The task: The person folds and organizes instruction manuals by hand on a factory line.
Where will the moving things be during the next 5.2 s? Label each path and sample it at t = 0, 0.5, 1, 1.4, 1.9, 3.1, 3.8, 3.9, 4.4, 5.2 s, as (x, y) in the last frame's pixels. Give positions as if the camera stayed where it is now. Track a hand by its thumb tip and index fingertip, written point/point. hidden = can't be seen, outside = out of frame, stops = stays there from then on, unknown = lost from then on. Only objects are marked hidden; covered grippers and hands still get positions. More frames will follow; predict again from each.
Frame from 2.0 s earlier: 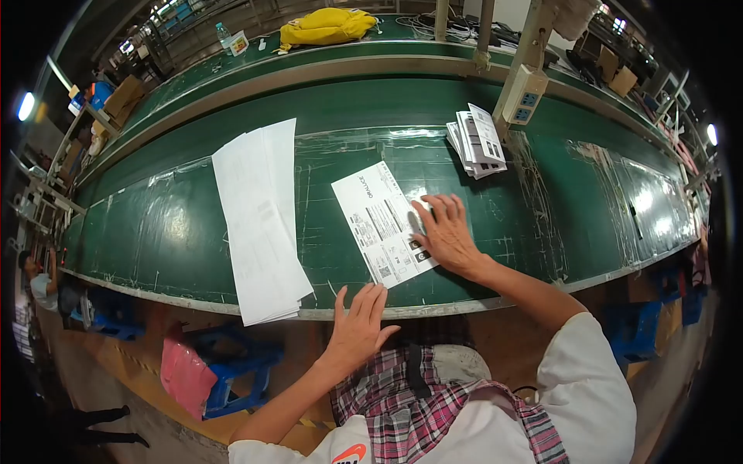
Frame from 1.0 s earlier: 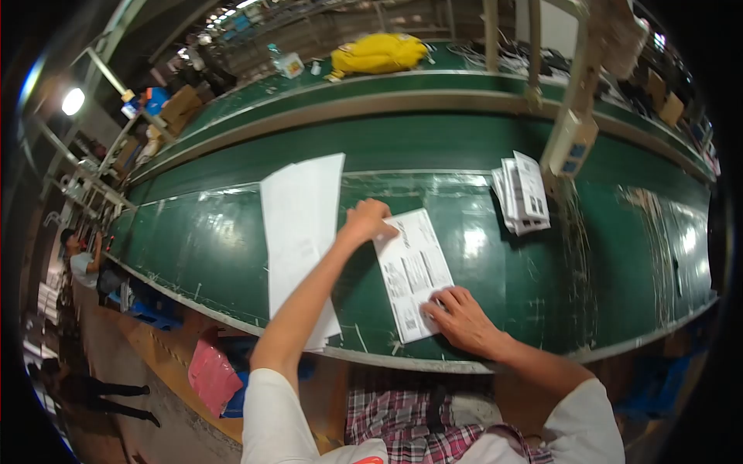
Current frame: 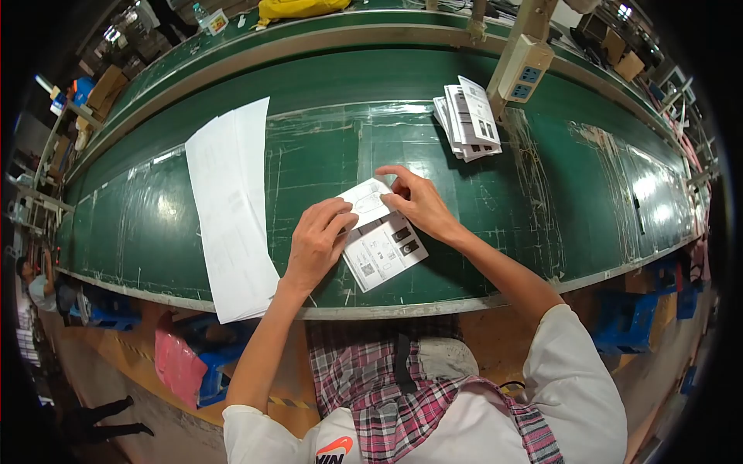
left hand: (342, 232)/(351, 219) (335, 246)/(339, 236) (334, 249)/(340, 239) (324, 250)/(336, 239) (324, 252)/(336, 242) (358, 262)/(351, 230) (354, 254)/(350, 232) (351, 245)/(351, 226) (351, 238)/(354, 211) (351, 240)/(352, 214)
right hand: (386, 198)/(380, 174) (388, 200)/(376, 187) (386, 199)/(374, 186) (386, 203)/(375, 190) (386, 205)/(375, 190) (385, 205)/(374, 189) (386, 204)/(371, 189) (387, 203)/(371, 188) (388, 202)/(373, 185) (384, 206)/(363, 195)

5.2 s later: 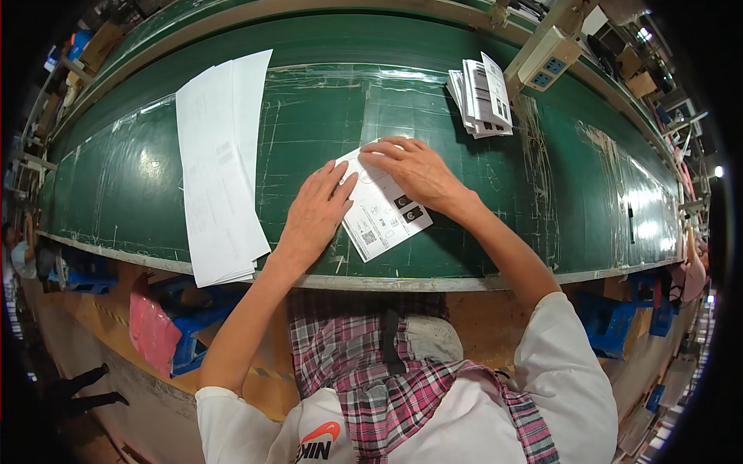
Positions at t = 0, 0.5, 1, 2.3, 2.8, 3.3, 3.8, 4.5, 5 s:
printed white instruction manual sheet: (375, 202) (374, 200) (373, 199) (387, 204) (401, 187) (369, 166) (360, 167) (368, 181) (381, 199)
left hand: (349, 204)/(353, 176) (326, 210)/(334, 185) (339, 175)/(320, 160) (365, 157)/(358, 150) (288, 183)/(284, 169) (337, 185)/(339, 169) (333, 180)/(341, 174) (336, 185)/(346, 172) (327, 200)/(344, 201)
right hand: (388, 171)/(366, 156) (391, 170)/(376, 151) (393, 170)/(377, 150) (391, 144)/(387, 155) (416, 129)/(411, 147) (428, 124)/(397, 138) (389, 159)/(379, 150) (394, 165)/(382, 154) (415, 171)/(398, 179)

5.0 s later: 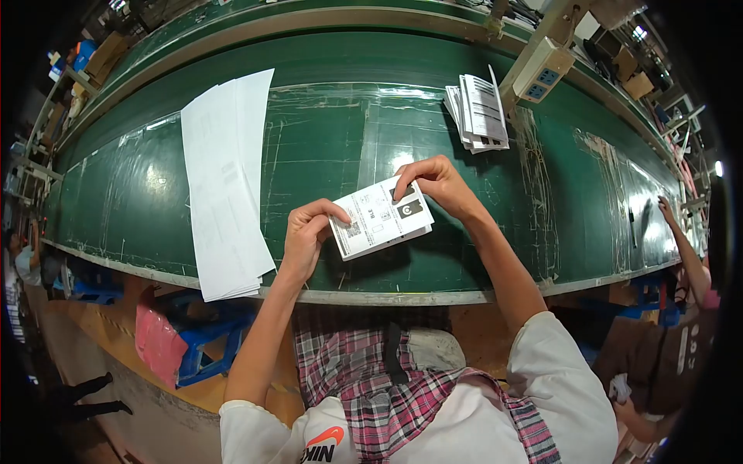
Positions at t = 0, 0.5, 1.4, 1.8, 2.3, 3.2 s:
printed white instruction manual sheet: (380, 217) (372, 199) (383, 170) (383, 175) (395, 193) (404, 214)
left hand: (328, 218)/(344, 219) (343, 205)/(348, 187) (376, 181)/(371, 177) (385, 187)/(380, 176) (381, 198)/(385, 191) (379, 177)/(374, 163)
right hand: (413, 189)/(396, 197) (421, 177)/(395, 168) (404, 154)/(394, 157) (402, 159)/(400, 167) (401, 160)/(394, 164) (395, 178)/(393, 176)

